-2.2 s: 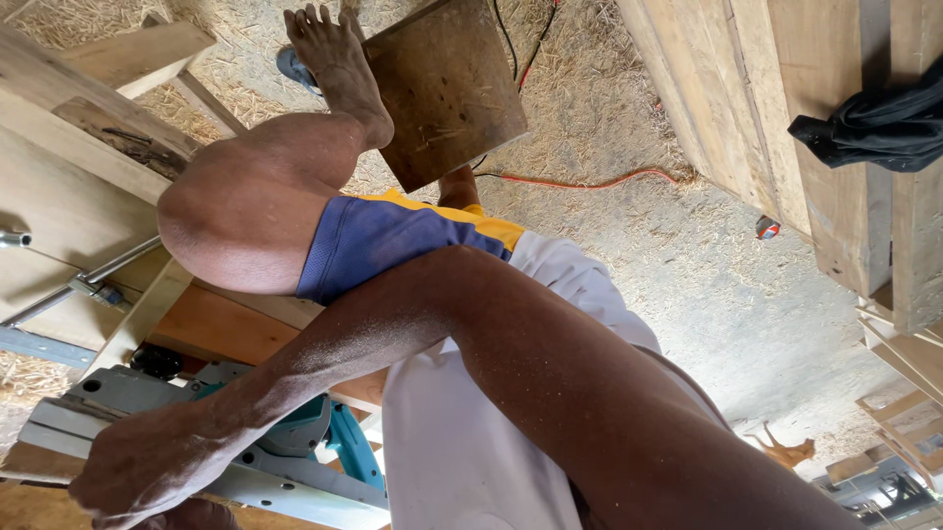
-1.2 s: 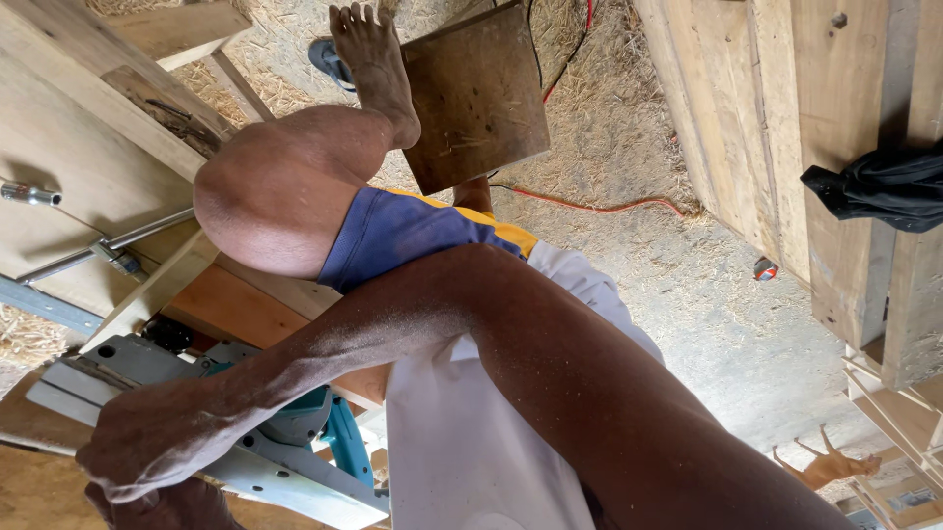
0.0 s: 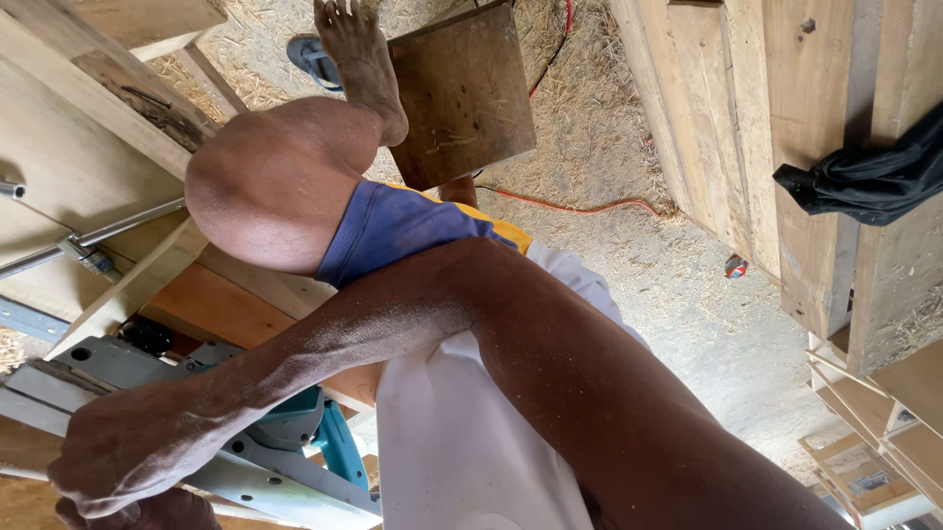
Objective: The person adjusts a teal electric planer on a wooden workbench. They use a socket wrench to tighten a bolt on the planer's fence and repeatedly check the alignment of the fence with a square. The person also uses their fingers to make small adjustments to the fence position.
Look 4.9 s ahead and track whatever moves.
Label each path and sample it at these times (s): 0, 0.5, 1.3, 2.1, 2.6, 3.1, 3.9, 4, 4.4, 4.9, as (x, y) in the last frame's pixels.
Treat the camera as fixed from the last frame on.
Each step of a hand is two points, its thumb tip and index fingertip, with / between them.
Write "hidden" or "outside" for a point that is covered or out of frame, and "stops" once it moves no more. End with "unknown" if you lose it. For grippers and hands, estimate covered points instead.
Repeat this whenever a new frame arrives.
planer's steel cutter drum: hidden hidden hidden hidden hidden hidden (197, 364) (194, 364) (200, 333) (204, 304)
left hand: (54, 457)/(69, 453) (55, 456)/(71, 451) (61, 464)/(73, 461) (72, 482)/(79, 480) (146, 455)/(146, 455) (195, 407)/(180, 389) (215, 286)/(206, 284) (218, 281)/(205, 277) (201, 250)/(200, 252) (218, 231)/(197, 220)
right hand: (74, 509)/(91, 478) (171, 256)/(190, 267) (214, 167)/(215, 191) (224, 155)/(215, 179) (242, 133)/(229, 155) (213, 379)/(224, 376) (225, 275)/(221, 263) (223, 273)/(216, 265) (219, 252)/(207, 246) (215, 231)/(200, 227)

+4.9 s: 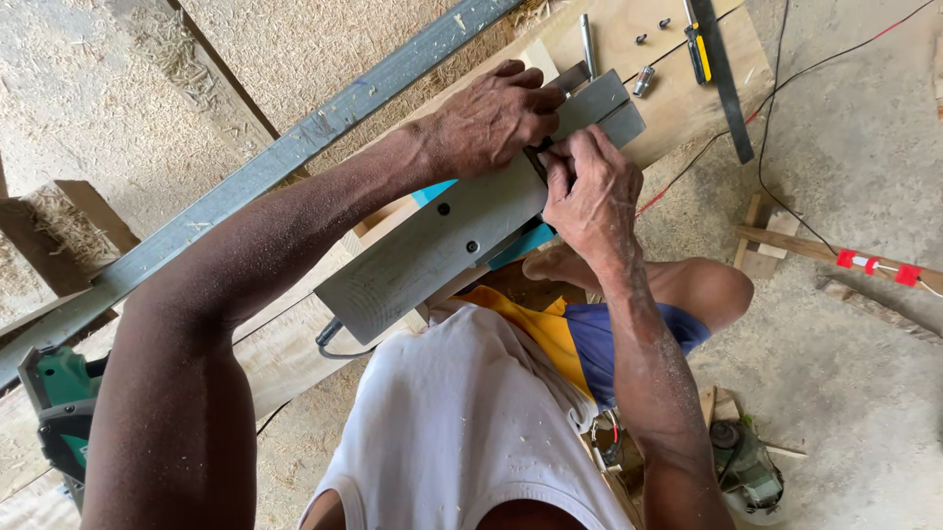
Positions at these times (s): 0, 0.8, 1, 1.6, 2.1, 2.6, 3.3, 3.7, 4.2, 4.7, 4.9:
dark metal try square: (721, 74) (721, 74) (721, 74) (721, 74) (721, 74) (721, 74) (639, 3) outside (478, 106) (482, 100) (424, 91)
planer's steel cutter drum: (538, 156) (550, 164) (552, 166) (548, 178) (541, 175) (546, 155) stops
left hand: (522, 142)/(534, 131) (539, 139)/(533, 134) (543, 158)/(540, 147) (539, 165)/(544, 150) (499, 146)/(516, 138) (373, 159)/(382, 146) (379, 186)/(378, 163) (399, 157)/(361, 96) (398, 128)/(380, 103) (376, 102)/(362, 103) (319, 122)/(309, 126)
right hand: (551, 160)/(562, 155) (579, 184)/(579, 177) (570, 188)/(575, 183) (555, 189)/(567, 188) (571, 166)/(576, 170) (644, 77)/(645, 72) (742, 73)/(755, 67) outside outside outside (624, 38)/(626, 32)

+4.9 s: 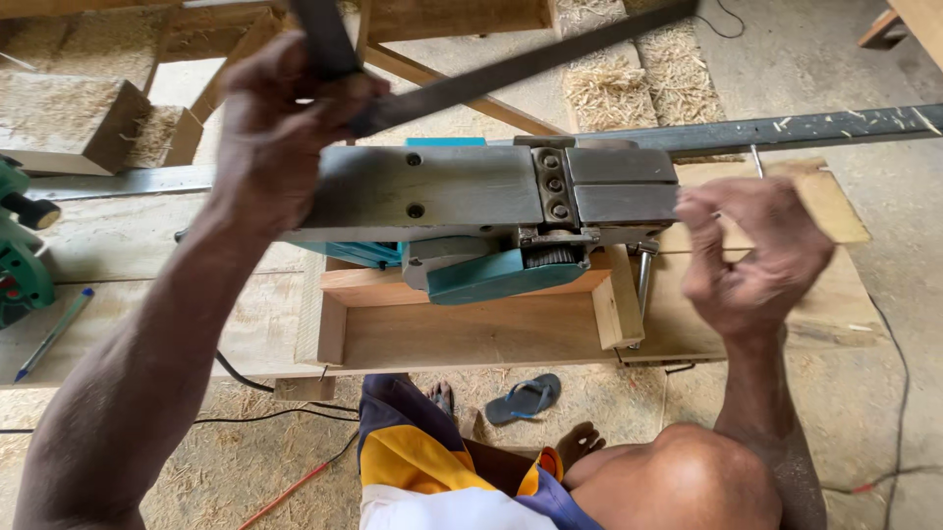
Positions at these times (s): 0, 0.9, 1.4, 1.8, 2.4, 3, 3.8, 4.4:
dark metal try square: (464, 85) (244, 50) (488, 135) (487, 141) (493, 138) stops
left hand: (367, 90)/(355, 82) (156, 79)/(160, 74) (381, 127)/(383, 111) (392, 127)/(392, 112) (401, 118)/(402, 108) (406, 116)/(408, 107) stops
right hand: (693, 204)/(696, 200) (801, 258)/(784, 248) (559, 306)/(575, 270) (547, 290)/(559, 251) (543, 280)/(556, 245) (544, 274)/(545, 243) (548, 271)/(542, 248) (554, 272)/(550, 249)

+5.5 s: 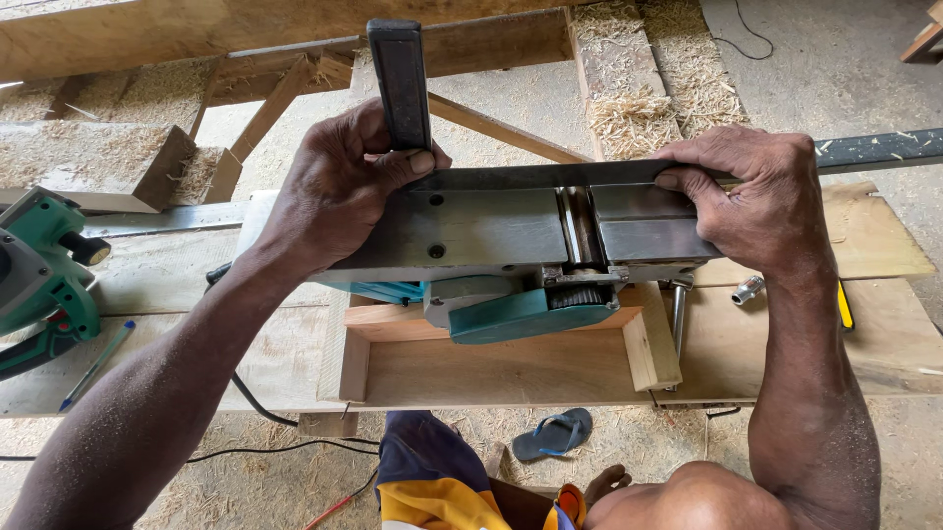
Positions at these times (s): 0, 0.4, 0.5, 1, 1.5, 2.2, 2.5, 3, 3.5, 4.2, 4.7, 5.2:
dark metal try square: (523, 177) (520, 175) (526, 181) (528, 235) (525, 232) (524, 232) (525, 232) (537, 230) (539, 230) (551, 226) stops
left hand: (432, 168)/(433, 153) (429, 164)/(432, 148) (428, 177)/(430, 156) (426, 233)/(436, 218) (429, 229)/(435, 209) (432, 226)/(439, 207) (434, 224)/(439, 208) (448, 221)/(452, 204) (450, 220)/(455, 202) (464, 215)/(460, 202) (463, 214)/(462, 196) (455, 214)/(457, 201)
right hand: (669, 169)/(656, 152) (669, 168)/(659, 150) (681, 171)/(669, 158) (691, 232)/(689, 202) (620, 298)/(631, 275) (585, 319)/(598, 285) (586, 314)/(585, 284) (585, 316)/(598, 283) (586, 313)/(590, 283) stops

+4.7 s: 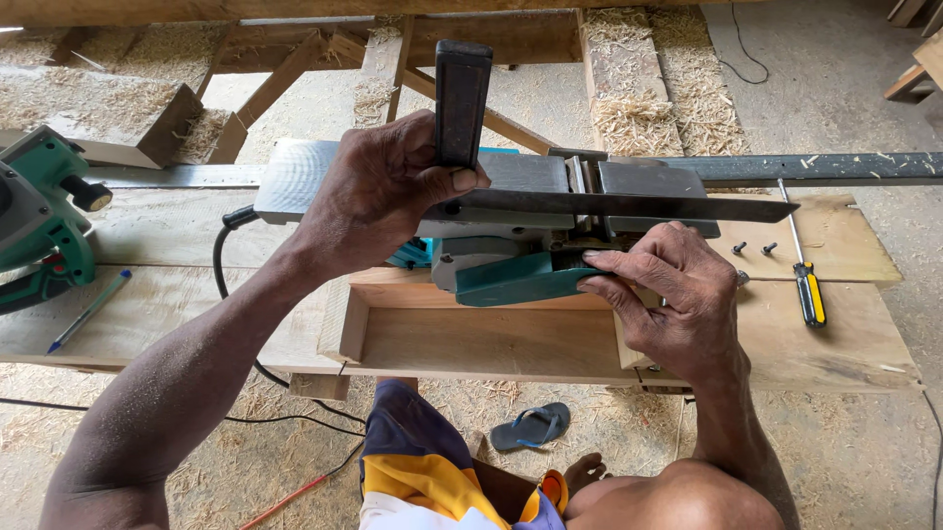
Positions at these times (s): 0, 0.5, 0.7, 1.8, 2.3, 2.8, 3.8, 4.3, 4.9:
dark metal try square: (553, 202) (552, 203) (539, 168) (529, 153) stops
left hand: (471, 186)/(472, 169) (464, 185)/(467, 173) (450, 152)/(449, 140) (448, 134)/(448, 126) (447, 136)/(451, 124) (449, 138)/(451, 123) (448, 136)/(448, 127) (451, 139)/(453, 126) (454, 139)/(457, 121)
right hand: (583, 285)/(594, 258) (580, 288)/(588, 260) (577, 289)/(584, 259) (663, 181)/(674, 157) (668, 164)/(667, 149) (672, 162)/(670, 153) (669, 162)/(677, 134) (572, 308)/(584, 268) (573, 302)/(589, 266)

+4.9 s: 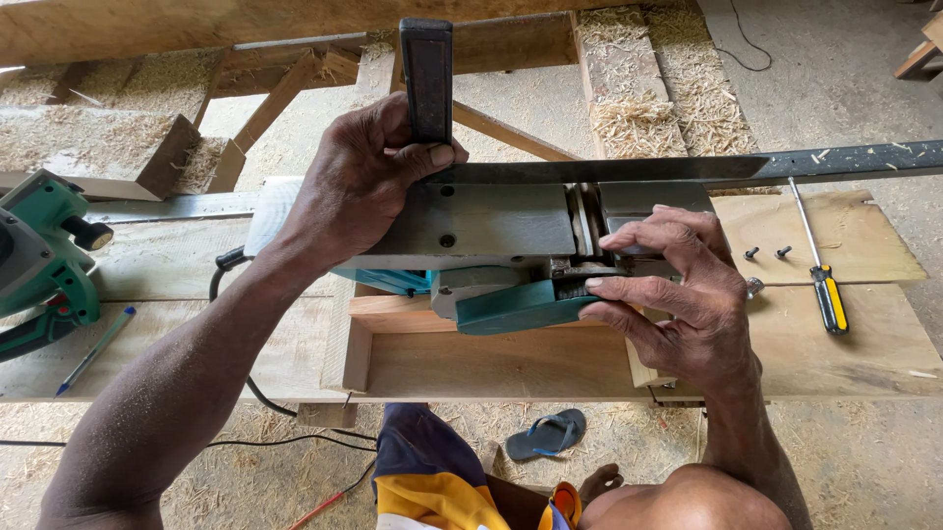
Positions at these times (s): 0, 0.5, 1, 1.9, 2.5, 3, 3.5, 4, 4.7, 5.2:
dark metal try square: (533, 171) (532, 169) (531, 168) (539, 167) (533, 170) (542, 225) stops
left hand: (449, 159)/(452, 141) (445, 157)/(448, 142) (442, 153)/(440, 142) (454, 153)/(452, 145) (449, 156)/(446, 144) (448, 218)/(454, 198) stops
right hand: (581, 319)/(595, 283) (580, 316)/(596, 284) (574, 313)/(588, 280) (576, 315)/(591, 283) (577, 310)/(596, 284) (571, 313)/(593, 287) (577, 313)/(594, 286) (575, 306)/(586, 277) (575, 306)/(587, 277) (631, 252)/(652, 219)

